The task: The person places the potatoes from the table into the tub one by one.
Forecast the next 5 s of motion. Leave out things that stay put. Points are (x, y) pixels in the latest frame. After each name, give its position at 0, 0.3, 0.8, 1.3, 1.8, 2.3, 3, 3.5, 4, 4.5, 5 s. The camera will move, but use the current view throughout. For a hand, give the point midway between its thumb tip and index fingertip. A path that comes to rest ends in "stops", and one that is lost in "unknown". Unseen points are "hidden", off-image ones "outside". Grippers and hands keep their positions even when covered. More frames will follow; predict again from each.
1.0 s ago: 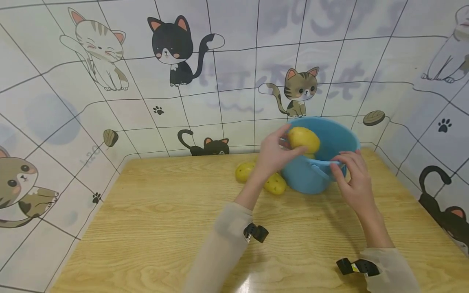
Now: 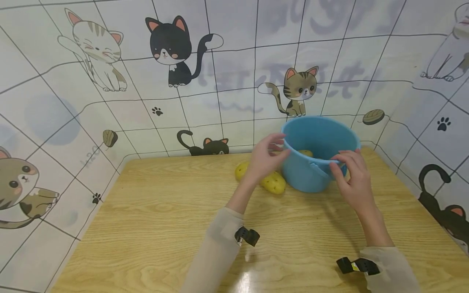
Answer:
yellow potato: (243, 171) (243, 171) (243, 171) (243, 171) (243, 171) (249, 169) (249, 169) (248, 169) (246, 167) (245, 160) (249, 152)
left hand: (291, 143) (282, 144) (270, 147) (260, 149) (254, 154) (251, 161) (251, 168) (252, 168) (250, 165) (250, 158) (254, 150)

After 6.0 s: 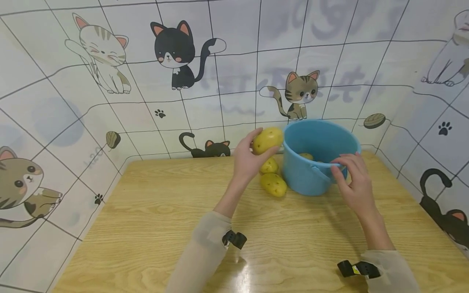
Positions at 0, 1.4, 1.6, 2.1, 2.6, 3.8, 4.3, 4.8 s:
yellow potato: (268, 140) (300, 139) (303, 140) (316, 155) stops
left hand: (273, 137) (305, 136) (308, 138) (308, 136) (306, 144) (280, 160) (275, 168) (276, 176)

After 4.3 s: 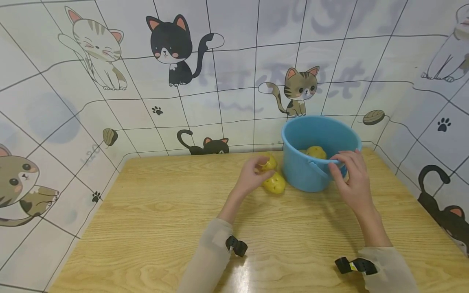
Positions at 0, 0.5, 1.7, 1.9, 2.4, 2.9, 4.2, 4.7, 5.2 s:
yellow potato: (274, 182) (273, 182) (276, 183) (276, 183) (276, 184) (274, 182) (264, 159) (267, 150) (269, 143)
left hand: (274, 165) (275, 173) (278, 182) (278, 182) (280, 182) (277, 181) (267, 158) (267, 149) (270, 142)

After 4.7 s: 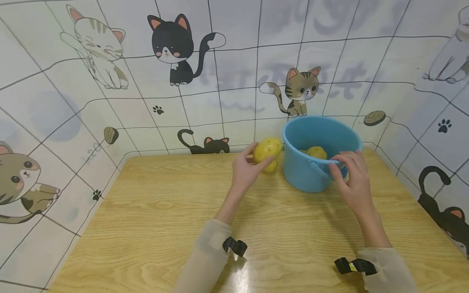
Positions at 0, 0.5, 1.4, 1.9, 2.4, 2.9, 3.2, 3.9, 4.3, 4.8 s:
yellow potato: (267, 150) (270, 143) (287, 132) (298, 133) (309, 136) (321, 152) stops
left hand: (268, 149) (270, 142) (288, 132) (300, 132) (310, 134) (312, 140) (307, 142) (289, 141) (277, 145) (268, 150)

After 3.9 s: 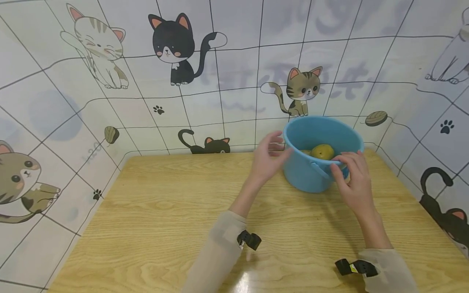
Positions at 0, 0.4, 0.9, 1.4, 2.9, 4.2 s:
left hand: (290, 141) (278, 145) (269, 150) (268, 156) (277, 164) (278, 169)

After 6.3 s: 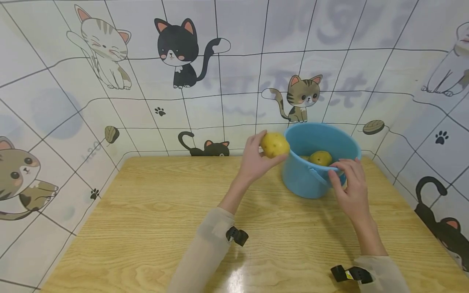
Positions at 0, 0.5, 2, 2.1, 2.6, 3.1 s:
yellow potato: (275, 146) (284, 140) (298, 155) stops
left hand: (279, 142) (288, 136) (311, 142) (310, 143) (304, 149) (294, 154)

